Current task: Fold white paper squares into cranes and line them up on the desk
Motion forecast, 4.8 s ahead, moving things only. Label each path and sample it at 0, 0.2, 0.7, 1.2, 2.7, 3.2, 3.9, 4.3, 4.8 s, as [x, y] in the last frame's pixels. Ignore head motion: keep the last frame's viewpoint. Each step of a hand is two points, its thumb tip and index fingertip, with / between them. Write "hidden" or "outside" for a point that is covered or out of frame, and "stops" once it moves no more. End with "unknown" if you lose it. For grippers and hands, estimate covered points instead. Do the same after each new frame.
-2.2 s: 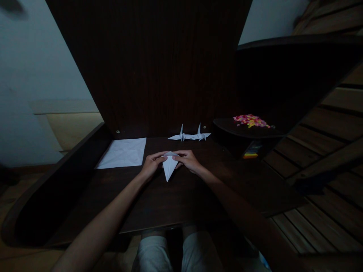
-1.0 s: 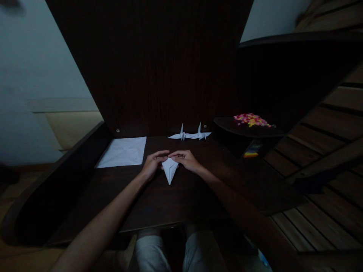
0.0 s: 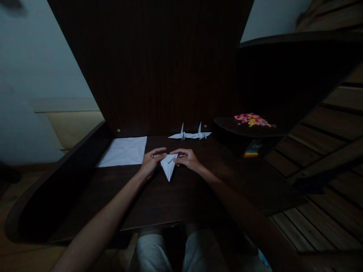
partly folded white origami paper: [168, 165] [168, 165] [171, 159] [171, 158] [169, 154] [171, 152] [169, 152] [171, 158] [168, 159]
left hand: [168, 154]/[166, 148] [167, 151]/[167, 149] [169, 155]/[163, 145] [170, 157]/[167, 148] [165, 159]/[170, 156] [165, 156]/[167, 152] [168, 155]/[167, 148] [168, 154]/[164, 143] [165, 151]/[160, 143]
right hand: [174, 161]/[171, 154] [172, 157]/[170, 153] [175, 152]/[176, 148] [173, 155]/[172, 148] [174, 157]/[169, 157] [178, 154]/[172, 156] [178, 156]/[171, 155] [176, 153]/[172, 153] [175, 150]/[175, 146]

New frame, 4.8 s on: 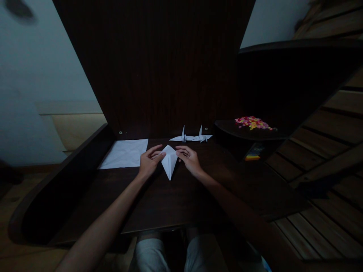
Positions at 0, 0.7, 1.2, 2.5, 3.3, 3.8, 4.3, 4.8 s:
partly folded white origami paper: [169, 161] [170, 163] [172, 163] [172, 167] stops
left hand: [166, 153]/[162, 145] [166, 154]/[162, 146] [163, 156]/[165, 150] [171, 174]/[168, 166] [169, 170]/[170, 165] [170, 174]/[167, 171] [169, 178]/[164, 173] [169, 176]/[170, 160]
right hand: [177, 153]/[176, 148] [178, 158]/[175, 155] [178, 156]/[176, 153] [181, 163]/[173, 162] [181, 162]/[173, 162] [180, 163]/[173, 162] [180, 165]/[175, 163] [181, 166]/[174, 160]

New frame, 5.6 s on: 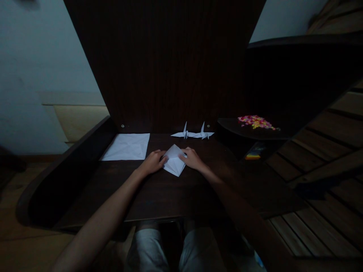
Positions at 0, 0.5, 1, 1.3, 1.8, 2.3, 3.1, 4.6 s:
left hand: [168, 157]/[168, 159] [170, 166]/[173, 154] [172, 164]/[173, 152] [170, 166]/[171, 152] [168, 163]/[171, 152] [171, 162]/[171, 153] [171, 161]/[172, 157] [172, 162]/[171, 156]
right hand: [179, 155]/[177, 156] [179, 156]/[178, 151] [178, 159]/[178, 151] [177, 159]/[177, 151] [177, 159]/[177, 149] [177, 159]/[177, 148] [178, 155]/[177, 148] [178, 159]/[176, 156]

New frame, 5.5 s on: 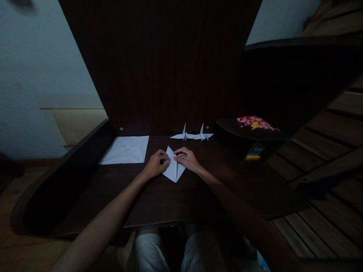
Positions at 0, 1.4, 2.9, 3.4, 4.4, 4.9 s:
partly folded white origami paper: [174, 165] [170, 161] [171, 154] [171, 154] [170, 154] [172, 157]
left hand: [171, 162]/[172, 161] [164, 150]/[167, 152] [160, 160]/[168, 146] [162, 157]/[168, 146] [161, 161]/[168, 146] [168, 154]/[169, 149]
right hand: [174, 158]/[174, 155] [176, 155]/[176, 149] [187, 157]/[178, 149] [185, 156]/[177, 149] [182, 154]/[178, 149] [179, 154]/[176, 150]

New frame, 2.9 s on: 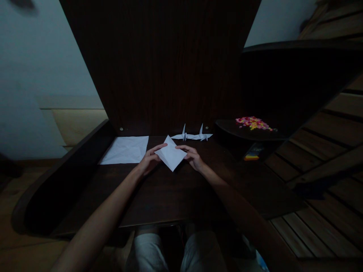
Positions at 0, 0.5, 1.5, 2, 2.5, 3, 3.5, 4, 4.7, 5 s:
partly folded white origami paper: [171, 154] [171, 154] [170, 154] [172, 157] [176, 157] [176, 158] [172, 158] [171, 160] [171, 162] [172, 168]
left hand: [160, 160]/[168, 146] [162, 157]/[167, 146] [161, 161]/[167, 146] [167, 154]/[169, 149] [166, 153]/[171, 151] [170, 157]/[171, 152] [168, 156]/[164, 147] [170, 157]/[170, 154] [173, 162]/[170, 157] [174, 168]/[173, 162]
right hand: [187, 157]/[177, 149] [184, 156]/[177, 149] [182, 154]/[177, 149] [178, 154]/[176, 150] [176, 154]/[177, 151] [176, 155]/[176, 151] [177, 151]/[177, 153] [177, 151]/[177, 152] [173, 158]/[174, 151] [177, 151]/[177, 155]

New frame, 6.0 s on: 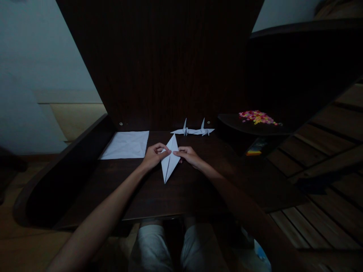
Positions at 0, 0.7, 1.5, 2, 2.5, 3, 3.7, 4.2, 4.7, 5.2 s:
left hand: [172, 152]/[167, 151] [171, 150]/[166, 143] [172, 154]/[168, 143] [169, 149]/[166, 143] [166, 145]/[166, 148] [171, 152]/[168, 147] [169, 152]/[163, 144] [171, 160]/[169, 149] [170, 160]/[172, 147] [170, 159]/[173, 150]
right hand: [174, 153]/[175, 156] [174, 151]/[174, 151] [175, 149]/[175, 150] [175, 151]/[179, 148] [176, 150]/[178, 148] [176, 150]/[178, 148] [175, 152]/[178, 147] [175, 156]/[173, 152] [174, 159]/[171, 157] [176, 159]/[172, 156]

